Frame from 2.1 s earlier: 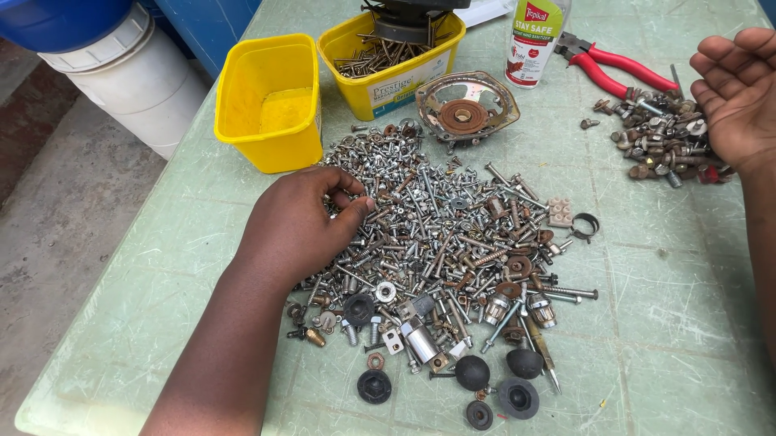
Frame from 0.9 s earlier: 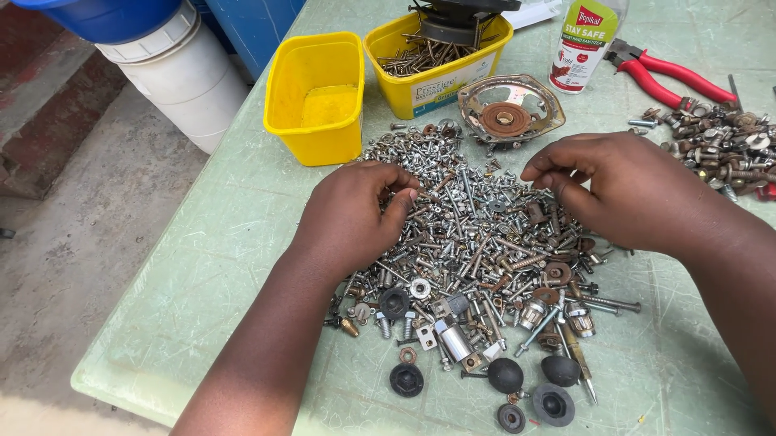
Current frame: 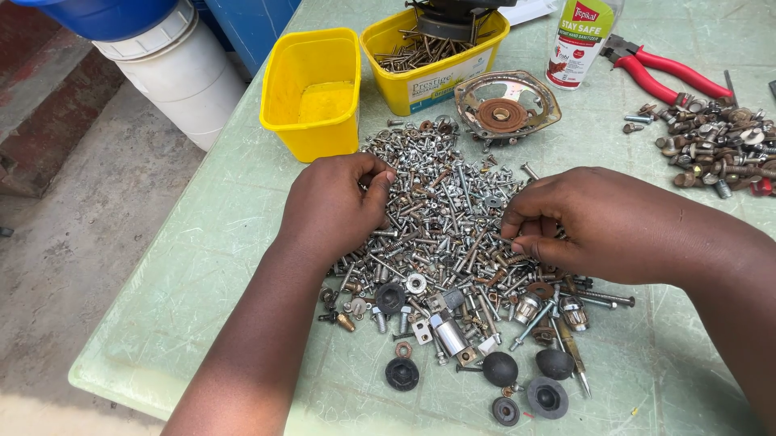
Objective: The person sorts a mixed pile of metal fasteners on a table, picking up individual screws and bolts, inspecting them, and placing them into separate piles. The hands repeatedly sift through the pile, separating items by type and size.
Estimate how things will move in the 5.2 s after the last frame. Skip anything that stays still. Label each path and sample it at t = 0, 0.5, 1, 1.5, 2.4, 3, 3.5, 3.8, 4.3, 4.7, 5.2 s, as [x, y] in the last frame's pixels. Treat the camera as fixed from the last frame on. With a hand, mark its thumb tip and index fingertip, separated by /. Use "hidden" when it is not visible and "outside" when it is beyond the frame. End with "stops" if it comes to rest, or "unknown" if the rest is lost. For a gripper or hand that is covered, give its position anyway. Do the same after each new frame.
small bunch of short rusty bolts: hidden hidden [477, 225] [470, 223] [469, 221] [474, 225] [472, 222] [473, 220] [476, 206] stops
left hand: [388, 178]/[390, 180] [388, 176]/[390, 182] [358, 174]/[374, 167] [353, 186]/[377, 162] [396, 187]/[396, 189] [436, 196]/[414, 162] [377, 194]/[400, 182] [349, 164]/[380, 163] [334, 156]/[365, 158] [355, 170]/[375, 177] [332, 179]/[341, 187]
right hand: [517, 251]/[512, 248] [516, 271]/[508, 267] [484, 235]/[469, 225] [473, 237]/[460, 220] [472, 237]/[459, 215] [471, 243]/[456, 221] [468, 239]/[454, 221] [470, 237]/[454, 218] [477, 217]/[451, 188] [476, 223]/[451, 197] [477, 220]/[452, 202]

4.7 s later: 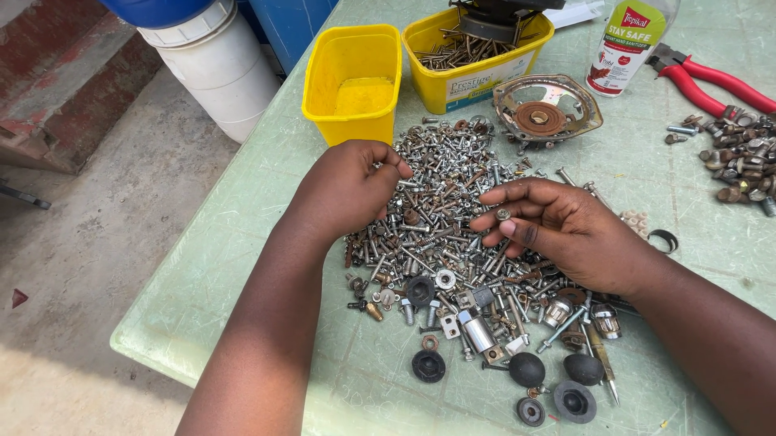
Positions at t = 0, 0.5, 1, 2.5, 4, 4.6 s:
left hand: [387, 168]/[405, 176] [362, 175]/[371, 183] [350, 203]/[358, 192] [390, 201]/[392, 164] [456, 184]/[468, 175] [340, 269]/[336, 275]
right hand: [505, 228]/[481, 201] [505, 225]/[481, 205] [500, 230]/[481, 219] [499, 229]/[480, 227] [508, 215]/[488, 188] [509, 215]/[495, 203]

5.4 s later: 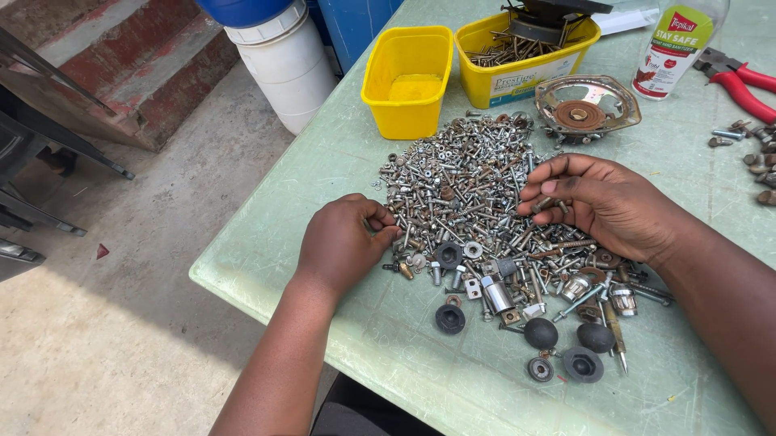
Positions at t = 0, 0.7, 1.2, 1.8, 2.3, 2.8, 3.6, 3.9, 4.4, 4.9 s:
small silver screw: hidden hidden hidden hidden hidden [454, 170] [442, 158] [442, 150] [434, 154] [434, 148]
left hand: [397, 231]/[391, 227] [452, 215]/[453, 208] [548, 204]/[563, 166] [451, 166]/[464, 160] [454, 198]/[465, 180] [442, 170]/[460, 171] [434, 167]/[449, 162] [436, 161]/[451, 154] [446, 168]/[459, 156] [424, 142]/[436, 136]
right hand: [546, 190]/[532, 181] [589, 136]/[534, 175] [591, 136]/[526, 172] [614, 130]/[540, 171] [617, 128]/[541, 166] [614, 128]/[537, 164] [611, 132]/[538, 166] stops

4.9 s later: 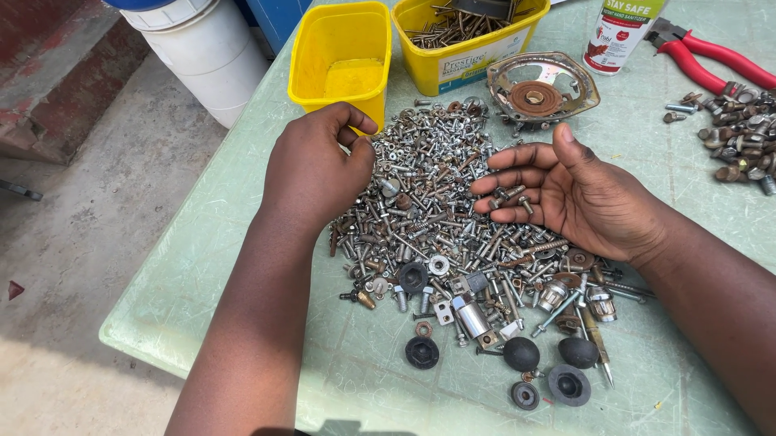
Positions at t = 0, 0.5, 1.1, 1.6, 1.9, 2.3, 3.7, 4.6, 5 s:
small bunch of short rusty bolts: [510, 196] [510, 197] [509, 195] [508, 195] [508, 195] [509, 196] [507, 195] [555, 165] [725, 94]
left hand: [359, 145]/[372, 135] [384, 149]/[387, 146] [390, 156]/[391, 149] [399, 162]/[405, 153] [414, 176]/[417, 161] [421, 200]/[424, 165] [451, 198]/[456, 181] [460, 216]/[460, 190] [450, 213]/[450, 188]
right hand: [561, 124]/[488, 164] [561, 123]/[489, 164] [559, 123]/[485, 163] [557, 125]/[485, 163] [556, 126]/[484, 164] [559, 122]/[486, 163] [557, 124]/[484, 164] [575, 131]/[537, 133] [729, 105]/[712, 79]

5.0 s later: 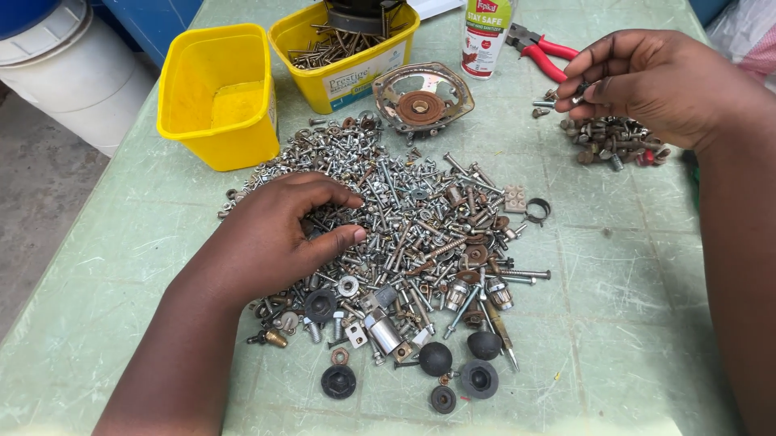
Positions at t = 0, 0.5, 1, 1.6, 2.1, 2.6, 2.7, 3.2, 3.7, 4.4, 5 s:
small bunch of short rusty bolts: [580, 93] [628, 69] [630, 74] hidden hidden hidden hidden hidden hidden hidden hidden
left hand: [362, 233]/[361, 208] [357, 233]/[355, 206] [360, 236]/[357, 207] [365, 234]/[361, 208] [359, 258]/[360, 202] [364, 253]/[360, 202] [369, 248]/[361, 204] [372, 243]/[362, 204] [374, 234]/[360, 200] [345, 199]/[352, 196] [353, 212]/[358, 203]
right hand: [584, 102]/[567, 81] [629, 87]/[611, 63] [642, 70]/[621, 62] [599, 43]/[592, 39] [409, 220]/[391, 190] [399, 244]/[388, 198] [399, 242]/[390, 199] [398, 240]/[392, 206] [397, 241]/[391, 206] [396, 241]/[390, 205] [405, 211]/[391, 210]

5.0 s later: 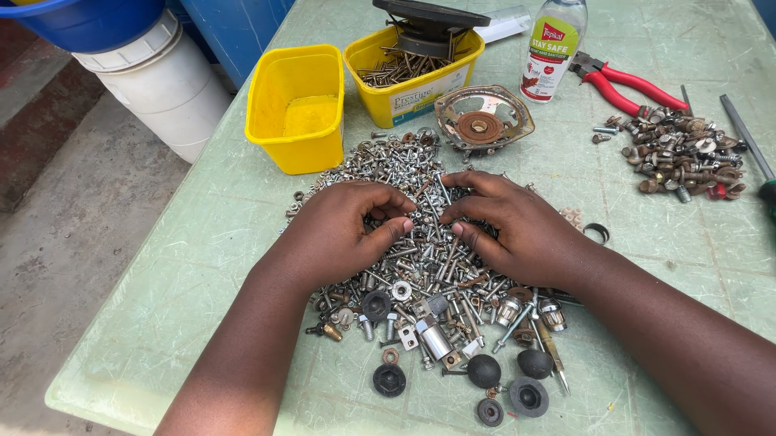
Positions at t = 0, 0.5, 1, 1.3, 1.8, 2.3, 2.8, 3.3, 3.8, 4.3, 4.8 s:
left hand: [408, 221]/[412, 212] [411, 230]/[411, 215] [412, 244]/[411, 218] [412, 239]/[410, 216] [406, 250]/[409, 220] [407, 248]/[411, 220] [407, 248]/[411, 219] [406, 250]/[411, 220] [407, 249]/[411, 220] [411, 247]/[415, 221] [436, 266]/[431, 243]
right hand: [457, 224]/[443, 223] [468, 230]/[447, 230] [463, 225]/[446, 225] [482, 203]/[475, 203] [552, 221]/[528, 212] [562, 212]/[531, 206] [552, 212]/[524, 214] [553, 229]/[532, 222] [560, 221]/[549, 211] [549, 208]/[525, 211] [515, 234]/[484, 217]

